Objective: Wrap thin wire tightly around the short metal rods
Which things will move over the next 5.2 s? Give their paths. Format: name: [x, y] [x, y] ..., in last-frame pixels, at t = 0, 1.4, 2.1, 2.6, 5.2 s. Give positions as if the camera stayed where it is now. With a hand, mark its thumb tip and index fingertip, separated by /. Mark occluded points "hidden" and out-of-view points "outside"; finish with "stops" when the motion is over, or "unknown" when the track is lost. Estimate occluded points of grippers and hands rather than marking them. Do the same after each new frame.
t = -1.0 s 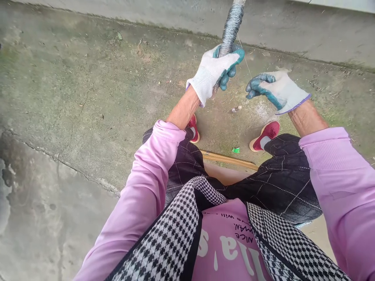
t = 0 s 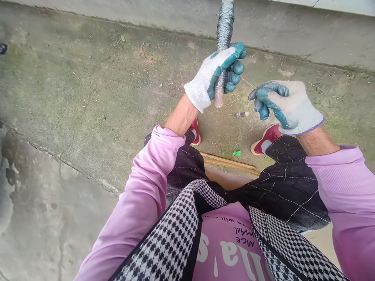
thick rod wound with silver wire: [224, 37] [223, 33] [225, 31] [222, 48] hidden
thin short rod with a little wire: [240, 115] [240, 115] [246, 115] [240, 128] [259, 131]
left hand: [235, 46]/[241, 40] [237, 30]/[244, 32] [247, 33]/[243, 42] [233, 65]/[228, 68] unknown
right hand: [248, 89]/[254, 99] [255, 92]/[258, 85] [242, 102]/[252, 98] [253, 108]/[258, 107] [254, 103]/[254, 105]

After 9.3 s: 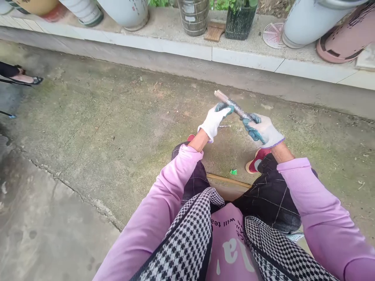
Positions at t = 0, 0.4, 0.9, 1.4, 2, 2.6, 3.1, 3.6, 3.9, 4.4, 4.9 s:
thick rod wound with silver wire: [237, 109] [237, 129] [227, 135] [235, 135] [230, 139] [228, 138] [235, 134] [229, 159] [239, 140] [231, 160] [233, 157]
thin short rod with a little wire: [223, 126] [220, 152] [219, 158] [221, 159] [222, 159] [223, 160] [220, 159] [220, 157] [220, 156] hidden hidden
left hand: [233, 107]/[228, 104] [233, 133]/[230, 128] [228, 130]/[220, 132] [233, 145]/[225, 140] [229, 140]/[224, 137] [229, 142]/[224, 139] [230, 149]/[225, 146] [223, 149]/[224, 150] [232, 152]/[230, 152] [226, 149]/[226, 149] [225, 152]/[225, 153]
right hand: [240, 124]/[244, 122] [243, 140]/[243, 133] [233, 146]/[233, 139] [242, 149]/[240, 142] [241, 150]/[237, 140] [232, 151]/[233, 141] [233, 147]/[234, 144] [238, 167]/[239, 165] [243, 150]/[243, 147] [238, 173]/[236, 166] [243, 165]/[243, 163]

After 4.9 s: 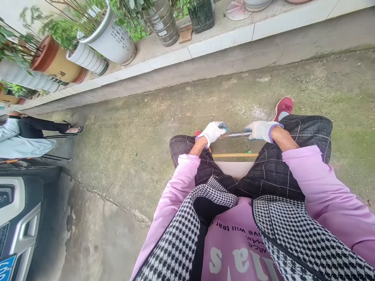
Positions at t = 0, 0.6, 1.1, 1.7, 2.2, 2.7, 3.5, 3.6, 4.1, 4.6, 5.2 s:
thick rod wound with silver wire: [237, 134] [236, 111] [233, 138] [235, 112] [232, 137] [238, 119] [235, 140] [236, 137] [238, 125] [234, 126] [240, 113]
thin short rod with a little wire: hidden [232, 139] [230, 138] [229, 138] [227, 139] [226, 139] [215, 131] [213, 133] [224, 134] [227, 139] [225, 140]
left hand: [226, 132]/[226, 132] [233, 129]/[231, 128] [222, 124]/[221, 127] [233, 132]/[232, 132] [224, 130]/[225, 130] [232, 130]/[230, 128] [218, 122]/[219, 122] [220, 123]/[220, 122] [225, 121]/[223, 123] [235, 130]/[236, 127] [229, 124]/[227, 127]
right hand: [250, 139]/[249, 137] [235, 125]/[237, 119] [244, 146]/[244, 142] [241, 125]/[241, 121] [243, 145]/[245, 141] [246, 127]/[246, 125] [246, 148]/[245, 143] unknown

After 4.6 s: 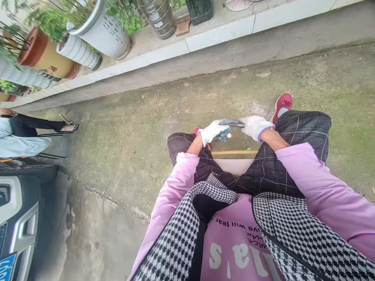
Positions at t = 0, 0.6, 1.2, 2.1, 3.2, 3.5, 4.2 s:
thick rod wound with silver wire: [233, 123] [240, 110] [237, 116] [237, 126] [239, 109] [232, 116] [323, 54]
thin short rod with a little wire: [227, 136] [225, 137] [223, 138] hidden [232, 133] [245, 135] [220, 132]
left hand: [235, 127]/[235, 124] [228, 121]/[226, 123] [231, 129]/[232, 129] [224, 126]/[225, 127] [222, 123]/[226, 117] [231, 136]/[233, 122] [230, 120]/[227, 119]
right hand: [241, 131]/[240, 130] [243, 127]/[239, 120] [248, 124]/[246, 122] [249, 132]/[248, 131] [240, 126]/[239, 118] [238, 132]/[235, 124] [291, 84]/[298, 78]

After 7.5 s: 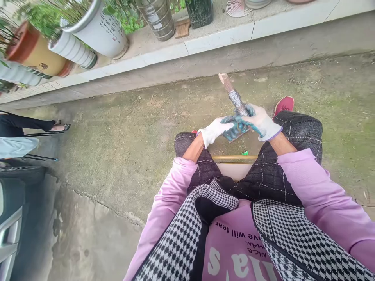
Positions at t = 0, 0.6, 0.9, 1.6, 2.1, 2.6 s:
thick rod wound with silver wire: [237, 101] [233, 136] [234, 140] [237, 122] [232, 133] [236, 120]
thin short rod with a little wire: [238, 136] [219, 146] [216, 148] [212, 149] [220, 144] [216, 146]
left hand: [239, 126]/[236, 124] [225, 133]/[226, 133] [225, 135]/[223, 137] [223, 128]/[227, 127] [224, 131]/[224, 131] [229, 137]/[230, 137]
right hand: [232, 121]/[237, 113] [240, 148]/[240, 141] [248, 144]/[246, 143] [245, 129]/[244, 127] [239, 145]/[239, 139] [244, 130]/[243, 128]

